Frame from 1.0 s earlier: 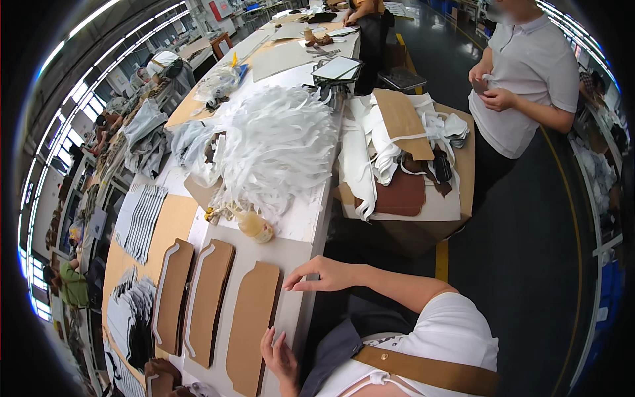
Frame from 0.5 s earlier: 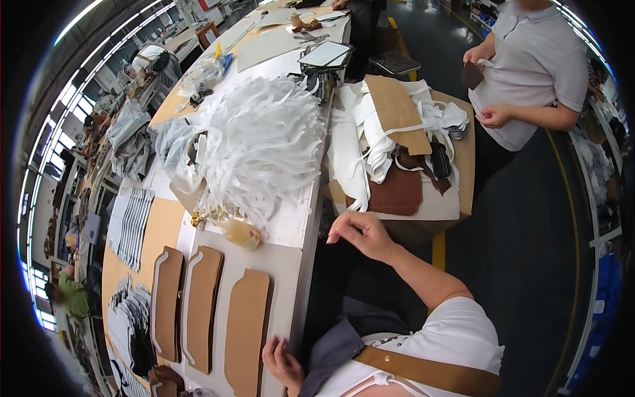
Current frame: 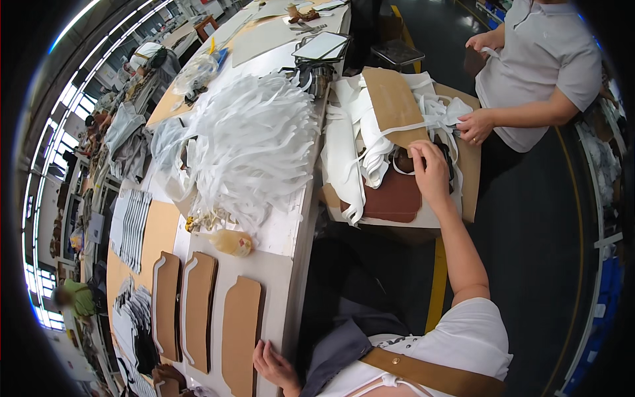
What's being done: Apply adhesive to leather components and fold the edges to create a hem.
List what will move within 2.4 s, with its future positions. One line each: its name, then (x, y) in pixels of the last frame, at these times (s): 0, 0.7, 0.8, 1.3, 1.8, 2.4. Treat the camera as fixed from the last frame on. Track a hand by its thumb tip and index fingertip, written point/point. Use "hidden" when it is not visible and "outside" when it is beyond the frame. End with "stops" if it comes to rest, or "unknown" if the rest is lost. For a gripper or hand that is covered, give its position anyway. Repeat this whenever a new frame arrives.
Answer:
small white sheet piece: hidden (461, 112) (461, 112) (461, 113) (437, 147) (320, 250)
right hand: (414, 149)/(415, 148) (455, 134)/(453, 124) (456, 131)/(455, 122) (457, 127)/(460, 126) (445, 158)/(446, 150) (342, 279)/(333, 269)

